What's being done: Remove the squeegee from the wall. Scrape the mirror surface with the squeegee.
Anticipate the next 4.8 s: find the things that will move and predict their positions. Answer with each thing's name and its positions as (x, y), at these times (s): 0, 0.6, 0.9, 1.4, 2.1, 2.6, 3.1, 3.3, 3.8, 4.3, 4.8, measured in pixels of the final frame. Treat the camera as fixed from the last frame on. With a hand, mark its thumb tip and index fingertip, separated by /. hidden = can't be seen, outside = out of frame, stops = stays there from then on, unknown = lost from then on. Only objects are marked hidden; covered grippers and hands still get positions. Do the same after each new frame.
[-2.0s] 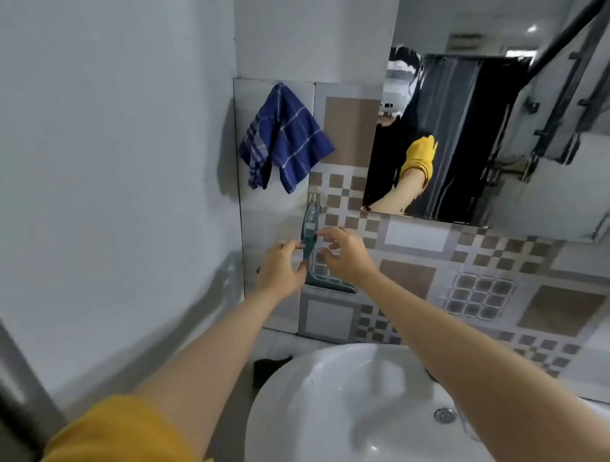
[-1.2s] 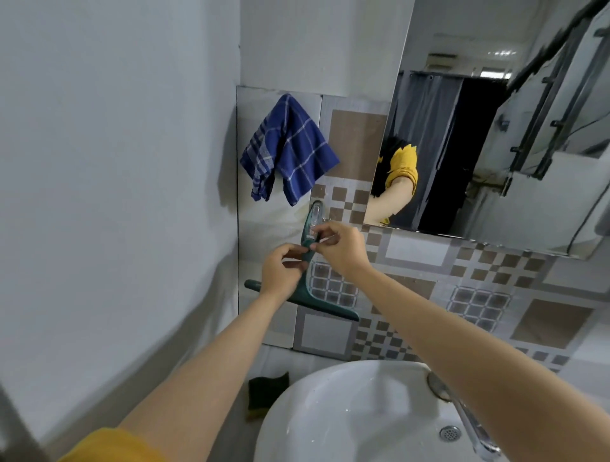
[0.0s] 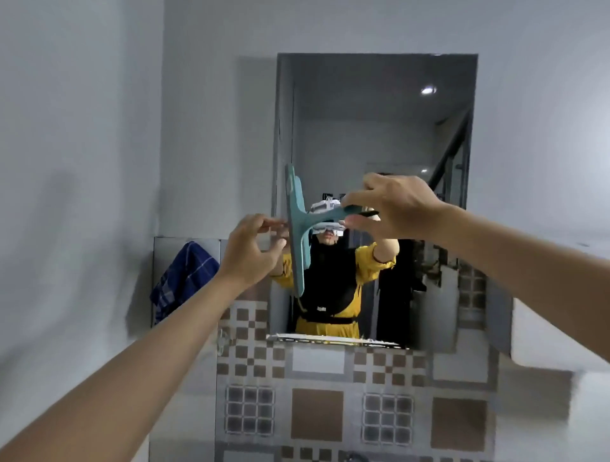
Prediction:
teal squeegee: (313, 219) (291, 94) (288, 97) (319, 96) (404, 92) (443, 99) (446, 123) (433, 133) (358, 148) (295, 164) (329, 167)
left hand: (284, 239)/(279, 226) (272, 225)/(271, 185) (276, 229)/(270, 182) (275, 230)/(272, 184) (271, 231)/(271, 184) (271, 231)/(270, 185) (272, 230)/(271, 186) (272, 229)/(270, 185) (271, 229)/(269, 185) (273, 228)/(270, 185) (277, 256)/(270, 210)
right hand: (346, 219)/(345, 205) (315, 90)/(313, 77) (311, 92)/(309, 79) (343, 97)/(340, 82) (432, 98)/(430, 84) (470, 110)/(473, 104) (457, 143)/(464, 140) (431, 143)/(438, 143) (347, 152)/(354, 158) (291, 181)/(299, 178) (347, 189)/(352, 174)

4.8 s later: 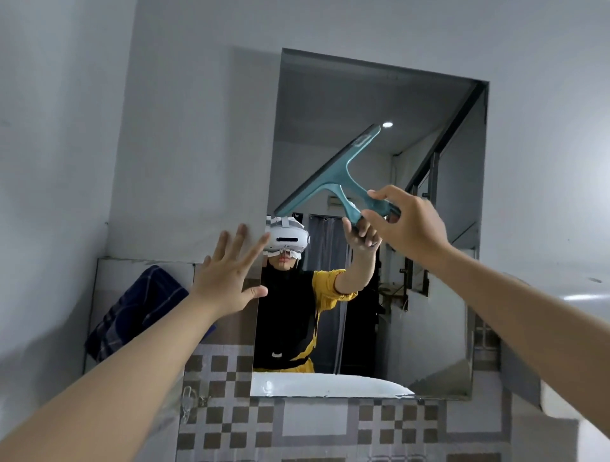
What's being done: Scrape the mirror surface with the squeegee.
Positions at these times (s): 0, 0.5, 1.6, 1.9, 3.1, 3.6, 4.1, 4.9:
teal squeegee: (346, 182) (421, 196) (425, 243) (360, 242) (332, 247) (396, 268) (430, 288) (439, 329)
left hand: (269, 288)/(266, 230) (268, 288)/(265, 230) (269, 285)/(264, 228) (265, 312)/(263, 260) (260, 344)/(259, 286) stops
right hand: (366, 210)/(370, 192) (441, 225)/(444, 211) (406, 248)/(419, 255) (339, 250)/(350, 255) (348, 282)/(357, 265) (421, 306)/(425, 286) (450, 327)/(456, 309) (434, 358)/(445, 358)

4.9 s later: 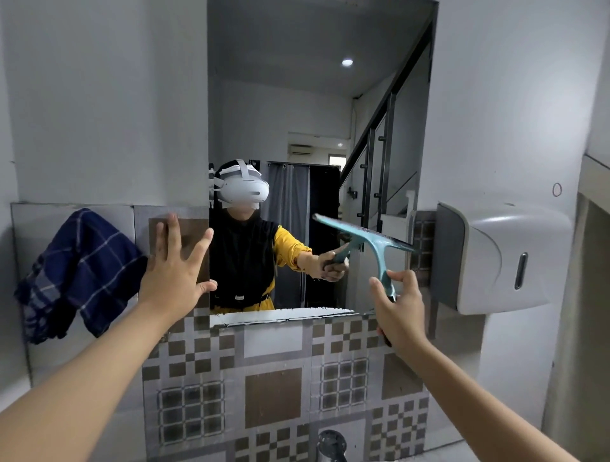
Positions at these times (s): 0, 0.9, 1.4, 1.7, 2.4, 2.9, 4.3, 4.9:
teal squeegee: (379, 253) (271, 273) (276, 275) (296, 276) (369, 297) (379, 312) (256, 347) (253, 363)
left hand: (215, 285)/(207, 230) (214, 315)/(207, 262) (218, 329)/(206, 274) (217, 329)/(206, 274) (215, 327)/(204, 275) (214, 328)/(205, 277) (199, 328)/(203, 276) (184, 324)/(194, 280)
right hand: (374, 278)/(384, 277) (254, 292)/(266, 295) (274, 316)/(284, 302) (301, 318)/(310, 302) (382, 337)/(389, 319) (383, 353)/(393, 345) (237, 376)/(242, 379) (243, 401)/(250, 399)

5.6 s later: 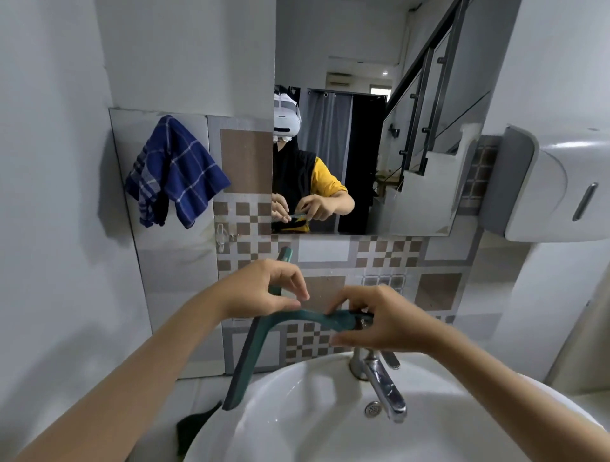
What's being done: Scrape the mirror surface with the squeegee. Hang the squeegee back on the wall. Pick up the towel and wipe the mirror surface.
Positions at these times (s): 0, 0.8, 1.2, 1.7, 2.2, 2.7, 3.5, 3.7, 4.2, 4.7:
teal squeegee: (283, 317) (247, 301) (222, 299) (224, 306) (226, 294) stops
blue plaid towel: (173, 172) (173, 172) (173, 172) (173, 172) (173, 172) (177, 170) (252, 197) (284, 188) (360, 193) (397, 200)
left hand: (302, 306)/(309, 298) (250, 304)/(253, 284) (225, 297)/(223, 275) (223, 308)/(224, 287) (162, 183)/(152, 166) (157, 141)/(159, 120) (213, 153)/(219, 138) (241, 148)/(239, 150) (337, 168)/(341, 174) (368, 158)/(382, 147)
right hand: (332, 335)/(327, 313) (256, 244)/(259, 212) (220, 245)/(223, 219) (221, 257)/(225, 230) (201, 170)/(203, 146) (169, 126)/(169, 107) (252, 127)/(236, 109) (287, 125)/(274, 92) (372, 131)/(360, 94) (422, 147)/(410, 114)

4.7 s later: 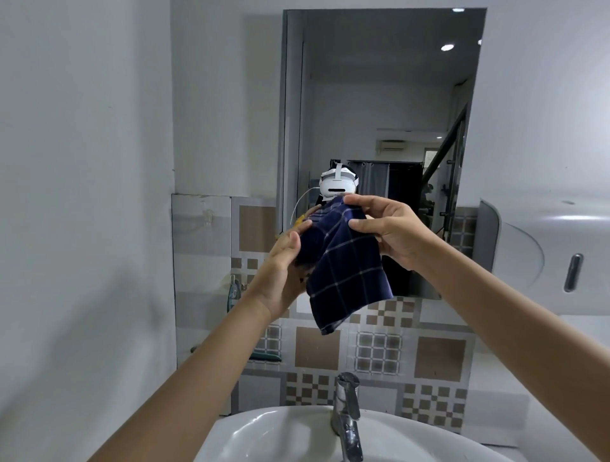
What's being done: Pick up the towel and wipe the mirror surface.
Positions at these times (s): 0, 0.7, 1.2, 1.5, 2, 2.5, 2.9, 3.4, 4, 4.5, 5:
blue plaid towel: (343, 262) (332, 266) (344, 257) (345, 240) (411, 143) (455, 49) (407, 42) (306, 50) (384, 75) (456, 102) (376, 102)
left hand: (301, 233)/(319, 225) (325, 242)/(324, 225) (322, 214)/(330, 213) (329, 194)/(344, 195) (359, 136)/(352, 127) (310, 167)/(287, 123) (306, 169)/(288, 124) (302, 169)/(277, 129) (302, 169)/(278, 130) (304, 169)/(281, 130) (298, 186)/(279, 149)
right hand: (349, 225)/(342, 202) (351, 239)/(353, 224) (365, 216)/(362, 213) (372, 226)/(361, 197) (431, 121)/(439, 100) (416, 65)/(437, 18) (370, 52)/(387, 9) (279, 71)/(273, 34) (355, 97)/(357, 63) (421, 104)/(440, 75) (343, 110)/(356, 75)

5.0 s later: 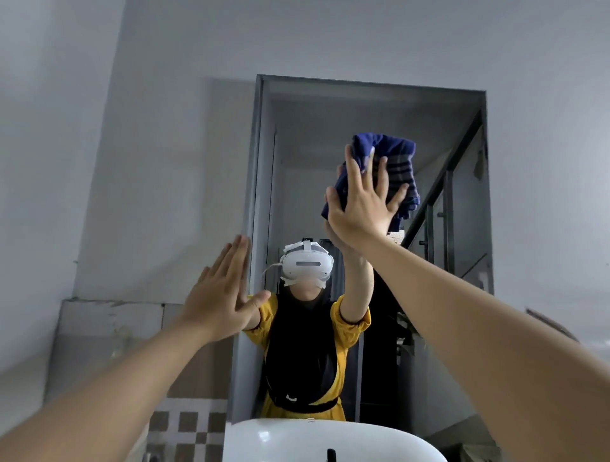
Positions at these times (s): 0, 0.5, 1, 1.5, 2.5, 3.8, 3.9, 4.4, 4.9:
blue plaid towel: (376, 179) (269, 171) (312, 177) (456, 222) (285, 227) (425, 304) (400, 302) (280, 284) (346, 308)
left hand: (271, 290)/(244, 234) (263, 311)/(240, 242) (262, 314)/(241, 242) (263, 313)/(241, 242) (246, 370)/(235, 297) (244, 372)/(235, 300) (245, 372)/(234, 301) (233, 422)/(230, 338) (233, 423)/(232, 338)
right hand: (333, 187)/(349, 147) (229, 192)/(229, 141) (272, 197)/(277, 152) (411, 228)/(430, 191) (245, 250)/(244, 209) (382, 279)/(424, 262) (356, 280)/(394, 261) (244, 321)/(236, 283) (336, 355)/(315, 330)

